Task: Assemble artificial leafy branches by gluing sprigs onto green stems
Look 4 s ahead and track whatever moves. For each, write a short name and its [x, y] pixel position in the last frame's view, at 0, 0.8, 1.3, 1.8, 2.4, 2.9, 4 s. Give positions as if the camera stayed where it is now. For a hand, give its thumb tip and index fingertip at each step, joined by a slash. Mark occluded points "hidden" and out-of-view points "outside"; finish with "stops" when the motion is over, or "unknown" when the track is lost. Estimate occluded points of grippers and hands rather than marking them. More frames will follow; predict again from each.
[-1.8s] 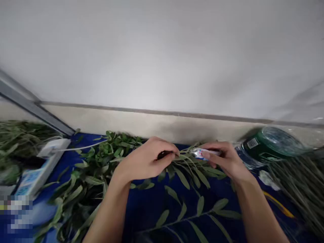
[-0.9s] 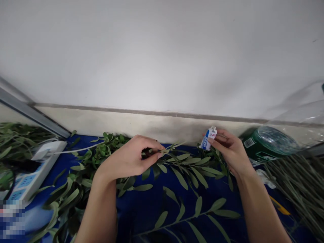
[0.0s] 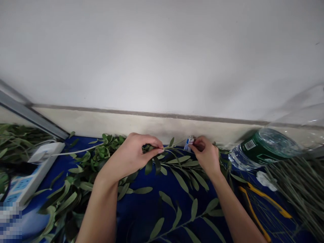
artificial leafy branch: [163, 150] [170, 152] [173, 154] [170, 152] [166, 148] [166, 147] [169, 156]
small green leaf sprig: hidden hidden [216, 151] [221, 141] [216, 147] [208, 149] [195, 155]
left hand: [163, 150]/[165, 151] [171, 153]/[172, 156] [173, 155]/[174, 158] [171, 153]/[172, 155] [166, 148]/[166, 151] [164, 148]/[165, 151] [171, 155]/[174, 159]
right hand: [189, 144]/[195, 145] [216, 148]/[217, 148] [213, 148]/[210, 149] [232, 140]/[231, 138] [217, 141]/[229, 149] [209, 150]/[207, 147] [196, 156]/[194, 156]

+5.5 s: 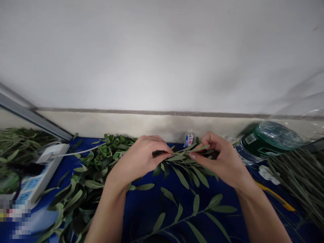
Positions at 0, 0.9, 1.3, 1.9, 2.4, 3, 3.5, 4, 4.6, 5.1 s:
artificial leafy branch: [184, 219] [184, 219] [184, 219] [184, 219] [184, 219] [184, 219] [184, 219] [184, 219] [184, 219] [195, 212]
left hand: [172, 153]/[176, 159] [172, 154]/[174, 158] [173, 154]/[175, 159] [172, 153]/[173, 158] [172, 154]/[174, 158] [173, 153]/[175, 159] [172, 155]/[175, 160] [171, 156]/[174, 160] [190, 165]/[188, 168] [189, 213]/[195, 211]
right hand: [192, 154]/[208, 151] [194, 152]/[207, 149] [193, 153]/[207, 149] [196, 152]/[209, 147] [194, 153]/[205, 147] [195, 154]/[203, 147] [196, 155]/[197, 147] [207, 155]/[205, 143] [217, 139]/[215, 139] [220, 136]/[216, 134]

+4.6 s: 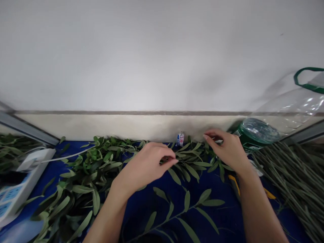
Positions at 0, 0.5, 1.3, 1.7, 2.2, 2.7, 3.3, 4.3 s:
small white and blue glue tube: [180, 139] [180, 139] [204, 128] [219, 146] [210, 147] [210, 149] stops
artificial leafy branch: [176, 216] [186, 209] [173, 162] [161, 145] [163, 145] [164, 145] stops
left hand: [179, 164]/[178, 166] [181, 210]/[186, 209] [171, 164]/[174, 169] [163, 147]/[166, 148] [165, 145]/[167, 148] [165, 146]/[167, 149] stops
right hand: [206, 138]/[204, 137] [209, 134]/[205, 133] [203, 125]/[198, 126] [212, 146]/[207, 141] [198, 148]/[198, 153] [198, 152]/[198, 154] stops

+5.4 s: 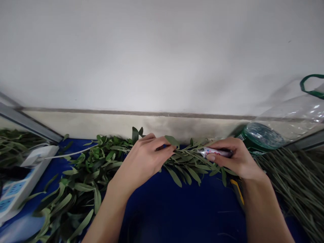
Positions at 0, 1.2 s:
small white and blue glue tube: [215, 153] [207, 135]
artificial leafy branch: [171, 148] [163, 144]
left hand: [171, 149]/[174, 152] [162, 147]/[165, 148]
right hand: [204, 156]/[202, 156] [205, 136]/[208, 131]

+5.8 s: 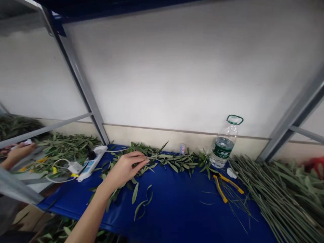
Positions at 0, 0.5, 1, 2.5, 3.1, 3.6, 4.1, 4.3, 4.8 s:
artificial leafy branch: [150, 158] [163, 155] [176, 154] [171, 143] [171, 143] [171, 143] [171, 144] [172, 144] [174, 145]
left hand: [148, 162]/[150, 162] [163, 157]/[165, 160] [176, 156]/[177, 158] [170, 143]/[171, 146] [169, 142]/[171, 146] [169, 142]/[171, 147] [170, 143]/[171, 147] [170, 143]/[172, 145] [173, 148]/[175, 149]

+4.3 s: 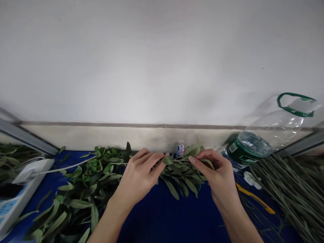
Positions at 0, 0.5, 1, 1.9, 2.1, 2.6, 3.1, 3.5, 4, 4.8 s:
small green leaf sprig: [196, 155] [203, 159] hidden hidden hidden hidden hidden hidden hidden hidden
bunch of leafy branches: [176, 177] [176, 177] [177, 173] [122, 126] [139, 153] [147, 149] [162, 157] [156, 164] stops
left hand: [163, 160]/[167, 164] [169, 168]/[172, 170] [172, 182]/[173, 161] [149, 126]/[144, 126] [148, 146]/[146, 147] [138, 175]/[144, 162] outside/[174, 223] [144, 213]/[152, 209] [193, 199]/[187, 204] [216, 207]/[206, 212]
right hand: [191, 158]/[197, 160] [197, 163]/[204, 162] [229, 157]/[229, 141] [217, 166]/[212, 148] [178, 187]/[177, 160] [182, 177]/[177, 171] [194, 180]/[192, 170] [184, 193]/[186, 170] [217, 167]/[214, 158] [254, 190]/[252, 190]

